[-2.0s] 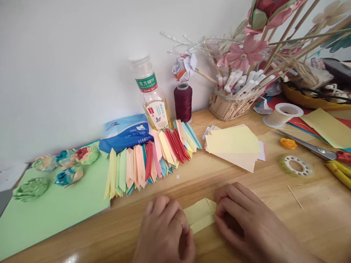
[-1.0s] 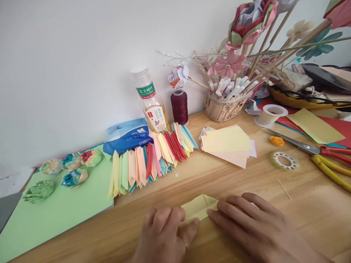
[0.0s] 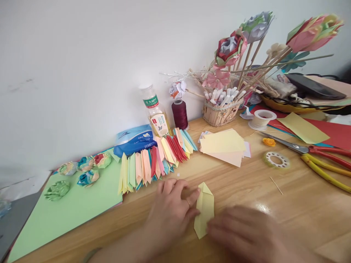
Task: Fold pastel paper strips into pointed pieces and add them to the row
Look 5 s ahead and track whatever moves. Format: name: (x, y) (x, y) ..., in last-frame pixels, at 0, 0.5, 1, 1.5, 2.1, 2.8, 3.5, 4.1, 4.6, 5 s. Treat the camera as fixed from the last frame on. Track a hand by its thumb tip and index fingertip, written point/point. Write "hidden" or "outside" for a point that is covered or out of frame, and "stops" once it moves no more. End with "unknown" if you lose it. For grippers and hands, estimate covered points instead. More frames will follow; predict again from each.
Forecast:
yellow folded paper strip: (204, 210) (198, 199) (197, 199) (199, 199) (197, 195) (196, 196) (197, 195) (199, 196) (194, 199) (193, 198)
left hand: (198, 205)/(201, 190) (192, 210)/(195, 209) (188, 209)/(191, 208) (189, 202)/(192, 202) (185, 201)/(188, 208) (182, 202)/(182, 206) (189, 215)/(195, 201) (183, 220)/(190, 206) (178, 221)/(185, 206) (193, 210)/(191, 207)
right hand: (227, 237)/(204, 236) (222, 205)/(208, 200) (213, 202)/(204, 196) (219, 201)/(208, 197) (213, 193)/(212, 201) (212, 190)/(212, 197) (223, 209)/(202, 201) (233, 210)/(211, 195) (216, 222)/(198, 197) (211, 207)/(199, 197)

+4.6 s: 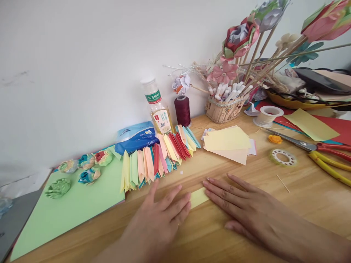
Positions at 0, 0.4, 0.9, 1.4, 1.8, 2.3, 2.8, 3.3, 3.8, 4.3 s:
yellow folded paper strip: (198, 197) (198, 196) (199, 192) (198, 193) (198, 193) (197, 192) (192, 197) (199, 203) (189, 181) (179, 141)
left hand: (182, 219)/(189, 205) (198, 209)/(196, 206) (191, 193)/(191, 203) (187, 191)/(190, 197) (182, 192)/(183, 199) (182, 193)/(185, 199) (187, 201)/(189, 202) (197, 204)/(194, 212) (177, 187)/(179, 195) (183, 198)/(182, 208)
right hand: (221, 221)/(203, 195) (217, 206)/(203, 195) (212, 189)/(210, 197) (205, 182)/(209, 187) (213, 178)/(216, 185) (207, 185)/(204, 184) (197, 198)/(192, 202) (204, 198)/(212, 210) (206, 171)/(195, 175) (190, 145)/(186, 144)

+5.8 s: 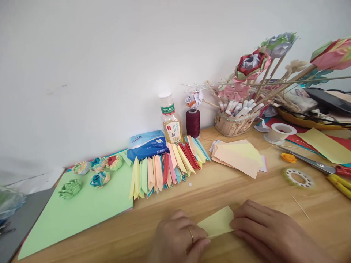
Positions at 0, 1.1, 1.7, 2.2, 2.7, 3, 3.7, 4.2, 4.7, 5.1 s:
yellow paper sheet: (216, 223) (213, 217) (215, 213) (207, 196) (207, 195) (203, 203) (201, 206) (203, 208) (208, 199) (209, 201)
left hand: (209, 236)/(208, 242) (189, 225)/(194, 233) (207, 222)/(203, 223) (202, 216)/(207, 206) (200, 223)/(205, 208) (194, 240)/(194, 221) (192, 245)/(192, 222) (190, 245)/(194, 222) (189, 231)/(195, 212) (206, 216)/(209, 194)
right hand: (238, 226)/(236, 237) (231, 208)/(237, 217) (231, 205)/(237, 218) (222, 247)/(203, 209) (224, 243)/(204, 206) (226, 238)/(205, 203) outside/(203, 210) (220, 204)/(210, 191) (226, 201)/(229, 204) (224, 225)/(226, 229)

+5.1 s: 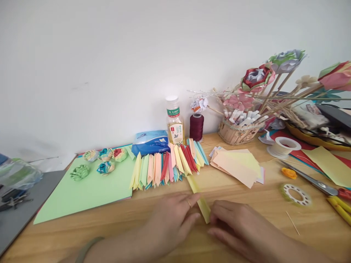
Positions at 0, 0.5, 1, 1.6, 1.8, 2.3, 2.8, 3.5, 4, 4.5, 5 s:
yellow paper sheet: (200, 199) (210, 191) (212, 185) (210, 183) (209, 183) (209, 182) (209, 181) (209, 182) (211, 190) (228, 210) (226, 211)
left hand: (196, 215)/(202, 195) (204, 195)/(214, 188) (212, 214)/(211, 215) (200, 205)/(203, 199) (199, 207)/(201, 205) (200, 206)/(206, 198) (201, 206)/(202, 205) (199, 203)/(200, 204) (204, 202)/(205, 198) (202, 199)/(209, 194) (201, 201)/(207, 193)
right hand: (213, 226)/(215, 230) (218, 203)/(217, 213) (215, 198)/(210, 202) (215, 198)/(216, 204) (215, 195)/(215, 204) (213, 193)/(214, 201) (213, 191)/(214, 199) (218, 195)/(212, 200) (215, 217)/(204, 211) (218, 187)/(216, 188) (218, 185)/(214, 189)

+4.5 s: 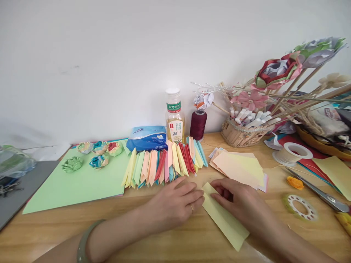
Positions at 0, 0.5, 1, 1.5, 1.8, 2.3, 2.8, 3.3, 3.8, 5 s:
yellow paper sheet: (224, 218) (222, 218) (221, 221) (221, 223) (221, 222) (222, 220) (213, 201) stops
left hand: (197, 204)/(205, 198) (196, 205)/(203, 197) (197, 204)/(202, 197) (198, 204)/(204, 196) (199, 205)/(204, 195) (197, 203)/(203, 196) (204, 222)/(204, 218) (202, 230)/(199, 231) (203, 228)/(203, 226) (203, 210)/(205, 203)
right hand: (215, 191)/(213, 192) (216, 189)/(211, 192) (219, 198)/(210, 199) (219, 200)/(210, 202) (217, 198)/(208, 197) (238, 216)/(236, 227) (224, 210)/(221, 219) (217, 214)/(220, 225) (218, 207)/(219, 218) (210, 229)/(203, 214)

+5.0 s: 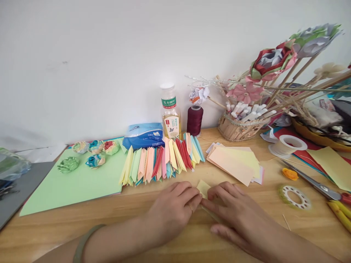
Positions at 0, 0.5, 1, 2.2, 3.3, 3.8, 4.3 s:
yellow paper sheet: (207, 194) (220, 212) (214, 211) (214, 216) (212, 219) (211, 201) (206, 194)
left hand: (200, 204)/(203, 197) (198, 203)/(204, 197) (197, 198)/(199, 195) (194, 201)/(200, 196) (195, 200)/(201, 197) (192, 199)/(192, 196) (196, 203)/(190, 205)
right hand: (208, 222)/(201, 208) (215, 187)/(211, 186) (210, 189)/(206, 181) (212, 188)/(206, 192) (219, 201)/(207, 202) (235, 196)/(228, 200) (227, 192)/(216, 190)

